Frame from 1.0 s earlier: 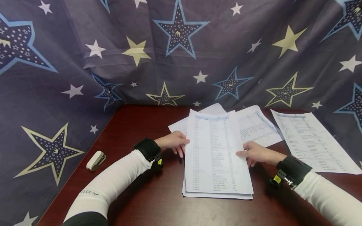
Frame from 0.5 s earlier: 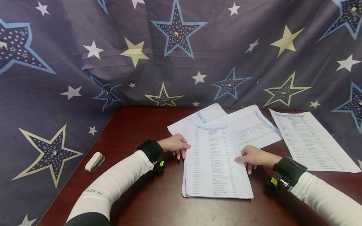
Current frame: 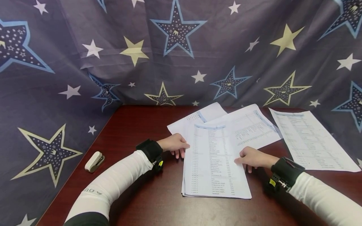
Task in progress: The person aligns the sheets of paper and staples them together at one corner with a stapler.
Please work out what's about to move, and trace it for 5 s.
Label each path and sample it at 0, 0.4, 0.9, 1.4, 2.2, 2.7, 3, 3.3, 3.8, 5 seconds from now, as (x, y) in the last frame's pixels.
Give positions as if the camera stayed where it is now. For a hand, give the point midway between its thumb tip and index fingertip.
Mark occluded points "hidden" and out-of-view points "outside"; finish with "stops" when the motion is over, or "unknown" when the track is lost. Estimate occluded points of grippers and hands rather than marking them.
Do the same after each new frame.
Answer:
printed sheet with short table: (195, 121) (195, 121) (195, 121) (195, 121) (195, 121) (197, 119) (198, 119) (199, 118) (195, 111) (187, 112)
left hand: (181, 150) (180, 151) (178, 150) (178, 139) (172, 121) (174, 124) (173, 123) (172, 119) (164, 116) (152, 110)
right hand: (229, 163) (228, 163) (230, 163) (232, 155) (234, 144) (230, 137) (225, 128) (219, 121) (213, 112) (201, 109)

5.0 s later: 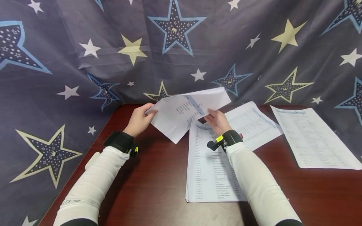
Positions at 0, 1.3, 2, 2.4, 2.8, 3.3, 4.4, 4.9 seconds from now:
printed sheet with short table: (187, 112) (202, 104) (213, 122) (215, 132) (219, 143) (219, 157) (219, 161) (219, 161)
left hand: (151, 110) (163, 114) (182, 125) (186, 120) (186, 132) (185, 146) (182, 150) (181, 149)
right hand: (201, 108) (221, 106) (231, 113) (231, 117) (231, 125) (230, 139) (229, 145) (231, 146)

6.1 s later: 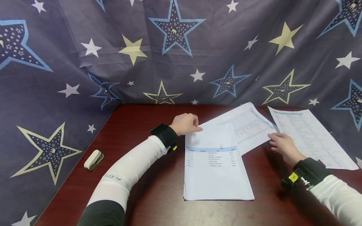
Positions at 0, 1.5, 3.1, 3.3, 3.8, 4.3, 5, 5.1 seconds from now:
printed sheet with long table: (241, 127) (239, 125) (246, 121) (249, 115) (262, 105) (252, 96) (221, 107) (217, 111)
left hand: (192, 128) (202, 122) (214, 108) (219, 105) (225, 98) (217, 93) (198, 113) (193, 115)
right hand: (263, 134) (255, 133) unknown

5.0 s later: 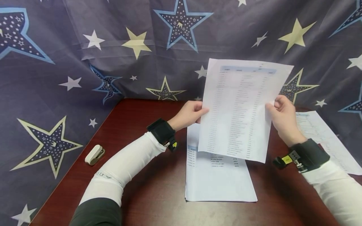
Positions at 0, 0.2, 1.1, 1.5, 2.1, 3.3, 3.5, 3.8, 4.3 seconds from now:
printed sheet with long table: (239, 110) (233, 115) (215, 140) (217, 152) (219, 156) (217, 160) (217, 160) (217, 160) (217, 166)
left hand: (202, 111) (197, 113) (185, 134) (184, 146) (183, 151) (180, 141) (180, 140) (180, 140) (183, 131)
right hand: (259, 101) (254, 104) (231, 126) (229, 138) (228, 141) (231, 145) (232, 146) (232, 145) (242, 133)

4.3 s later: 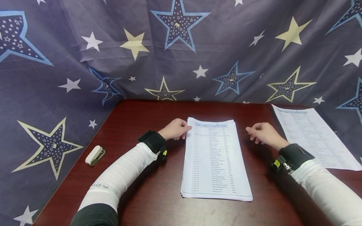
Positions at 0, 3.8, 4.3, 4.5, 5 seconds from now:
printed sheet with long table: (312, 136) (285, 132) (273, 133) (269, 130) (261, 126)
left hand: (182, 131) (240, 128) (239, 134) (235, 134) (222, 127)
right hand: (241, 132) (302, 148) unknown

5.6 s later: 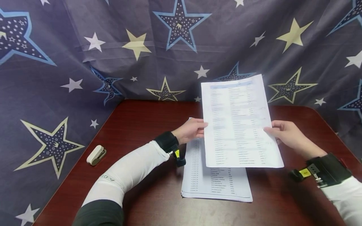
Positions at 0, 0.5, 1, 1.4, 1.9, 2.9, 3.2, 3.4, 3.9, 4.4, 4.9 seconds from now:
printed sheet with long table: (239, 123) (225, 132) (218, 140) (217, 150) (215, 155) (215, 158) (215, 158) (216, 158) (215, 156) (215, 136) (219, 109)
stack of printed papers: (215, 178) (215, 178) (215, 178) (215, 178) (215, 178) (215, 178) (215, 178) (218, 159) (218, 156) (218, 136) (222, 109)
left hand: (203, 123) (192, 129) (187, 134) (185, 145) (183, 151) (180, 149) (182, 147) (184, 148) (184, 147) (184, 130) (182, 111)
right hand: (256, 130) (240, 138) (234, 145) (231, 154) (233, 160) (233, 159) (232, 155) (231, 155) (231, 154) (234, 136) (239, 117)

